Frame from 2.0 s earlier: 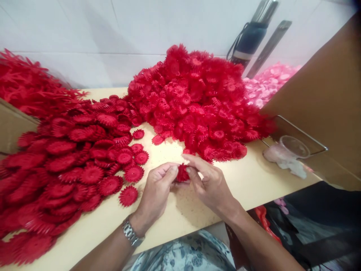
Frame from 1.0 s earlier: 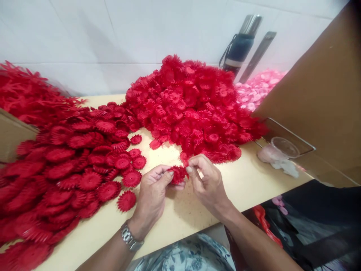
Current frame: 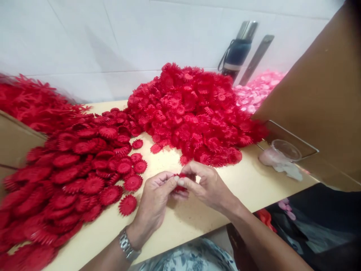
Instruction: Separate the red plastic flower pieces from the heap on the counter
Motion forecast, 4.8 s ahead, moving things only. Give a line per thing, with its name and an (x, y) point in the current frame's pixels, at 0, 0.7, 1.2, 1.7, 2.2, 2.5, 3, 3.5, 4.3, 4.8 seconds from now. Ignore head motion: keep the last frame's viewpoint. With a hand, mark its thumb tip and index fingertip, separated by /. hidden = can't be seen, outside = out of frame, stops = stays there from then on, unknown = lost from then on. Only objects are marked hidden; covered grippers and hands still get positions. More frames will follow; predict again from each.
stack of red plastic flower pieces: (180, 183) (171, 177) (189, 184) (178, 176) (184, 178) (196, 180) (193, 182) (188, 180) (188, 181) (179, 175)
left hand: (184, 177)/(184, 182) (178, 172)/(174, 168) (189, 180)/(194, 176) (175, 171)/(178, 176) (181, 173)/(185, 173) (194, 177)/(200, 178) (187, 175)/(191, 181) (183, 175)/(188, 182) (187, 177)/(189, 184) (175, 166)/(175, 174)
right hand: (180, 179)/(184, 183) (233, 143)/(226, 137) (189, 178)/(186, 179) (237, 146)/(229, 138) (223, 152)/(215, 148) (188, 183)/(189, 178) (209, 173)/(194, 169) (193, 182)/(196, 175) (194, 178)/(192, 182) (241, 143)/(237, 144)

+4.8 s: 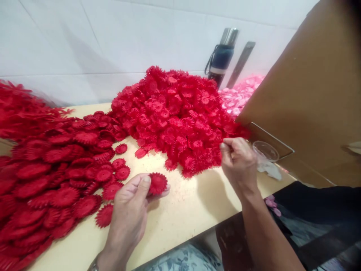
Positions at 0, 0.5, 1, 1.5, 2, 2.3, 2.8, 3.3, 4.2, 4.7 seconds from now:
stack of red plastic flower pieces: (157, 184) (174, 188) (162, 192) (156, 201) (160, 200) (151, 191) (154, 194) (158, 194) (165, 197) (166, 203)
left hand: (152, 174)/(154, 182) (170, 183)/(175, 184) (168, 190)/(167, 190) (159, 186)/(155, 203) (160, 193)/(158, 204) (159, 190)/(155, 192) (158, 184)/(155, 196) (155, 185)/(159, 203) (166, 193)/(166, 203) (166, 199)/(166, 212)
right hand: (221, 148)/(217, 148) (169, 185)/(173, 187) (174, 184)/(168, 188) (167, 192)/(168, 193) (186, 172)/(186, 177) (222, 144)/(220, 141) (204, 160)/(198, 157) (157, 201)/(164, 201) (167, 200)/(165, 194) (180, 182)/(182, 188)

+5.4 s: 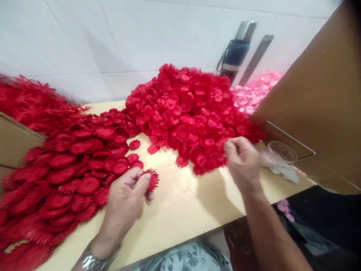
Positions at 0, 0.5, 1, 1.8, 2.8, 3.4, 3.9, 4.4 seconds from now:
stack of red plastic flower pieces: (151, 181) (163, 170) (177, 170) (205, 128) (186, 167) (188, 173) (182, 176) (182, 181)
red plastic flower piece: hidden (198, 161) (195, 168) hidden hidden hidden hidden hidden
left hand: (160, 173)/(158, 185) (168, 168)/(166, 167) (192, 169)/(191, 169) (218, 127)/(216, 121) (189, 158)/(183, 169) (190, 171)/(189, 179) (183, 175)/(180, 181) (184, 172)/(177, 185)
right hand: (213, 148)/(213, 153) (198, 158)/(198, 160) (196, 161)/(200, 171) (237, 126)/(236, 117) (199, 161)/(194, 166) (193, 170)/(195, 180) (241, 136)/(234, 134) (199, 168)/(199, 173)

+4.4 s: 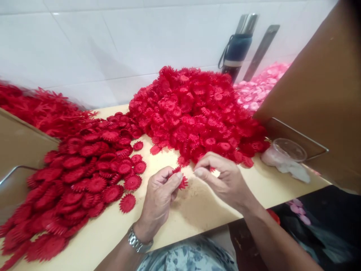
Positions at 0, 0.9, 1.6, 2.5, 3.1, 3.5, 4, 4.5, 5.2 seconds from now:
stack of red plastic flower pieces: (181, 181) (183, 182) (191, 181) (161, 171) (181, 177) (188, 172) (195, 166) (203, 160) (200, 167)
red plastic flower piece: hidden hidden hidden (204, 162) (203, 172) (226, 179) hidden hidden hidden
left hand: (183, 172)/(176, 185) (182, 178)/(184, 191) (189, 182)/(190, 192) (166, 169)/(160, 171) (198, 177)/(196, 175) (196, 167)/(192, 173) (213, 139)/(211, 135) (206, 157)/(201, 165) (205, 165)/(204, 178)
right hand: (196, 168)/(197, 173) (193, 172)/(193, 179) (193, 176)/(194, 185) (208, 164)/(206, 168) (201, 169)/(212, 180) (221, 164)/(226, 177) (240, 136)/(233, 132) (220, 156)/(211, 155) (209, 164)/(211, 169)

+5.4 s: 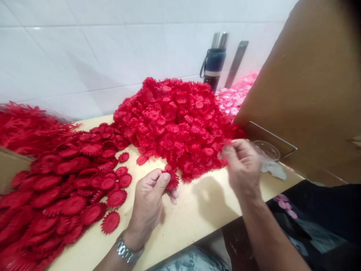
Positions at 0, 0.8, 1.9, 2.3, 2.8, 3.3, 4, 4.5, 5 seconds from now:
stack of red plastic flower pieces: (171, 179) (174, 184) (182, 183) (181, 186) (179, 188) (170, 186) (173, 181) (175, 176) (176, 182)
left hand: (177, 174)/(177, 186) (178, 175)/(171, 190) (177, 187)/(179, 193) (178, 190)/(179, 184) (175, 185)/(175, 193) (161, 185)/(161, 191) unknown
right hand: (220, 147)/(220, 152) (192, 170)/(191, 175) (177, 189)/(183, 186) (181, 186)/(181, 193) (186, 183)/(178, 185) (217, 149)/(208, 146) (212, 143)/(207, 145) (169, 181)/(168, 179) (181, 178)/(188, 189)

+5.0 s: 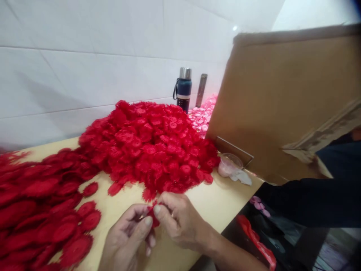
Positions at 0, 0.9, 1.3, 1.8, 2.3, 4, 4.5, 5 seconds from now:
stack of red plastic flower pieces: (153, 215) (151, 226) (135, 229) (144, 223) (148, 229) outside hidden hidden
right hand: (158, 208)/(165, 220) (156, 223)/(155, 230) (187, 184)/(186, 188) (168, 197)/(165, 190) (151, 224)/(152, 234) unknown

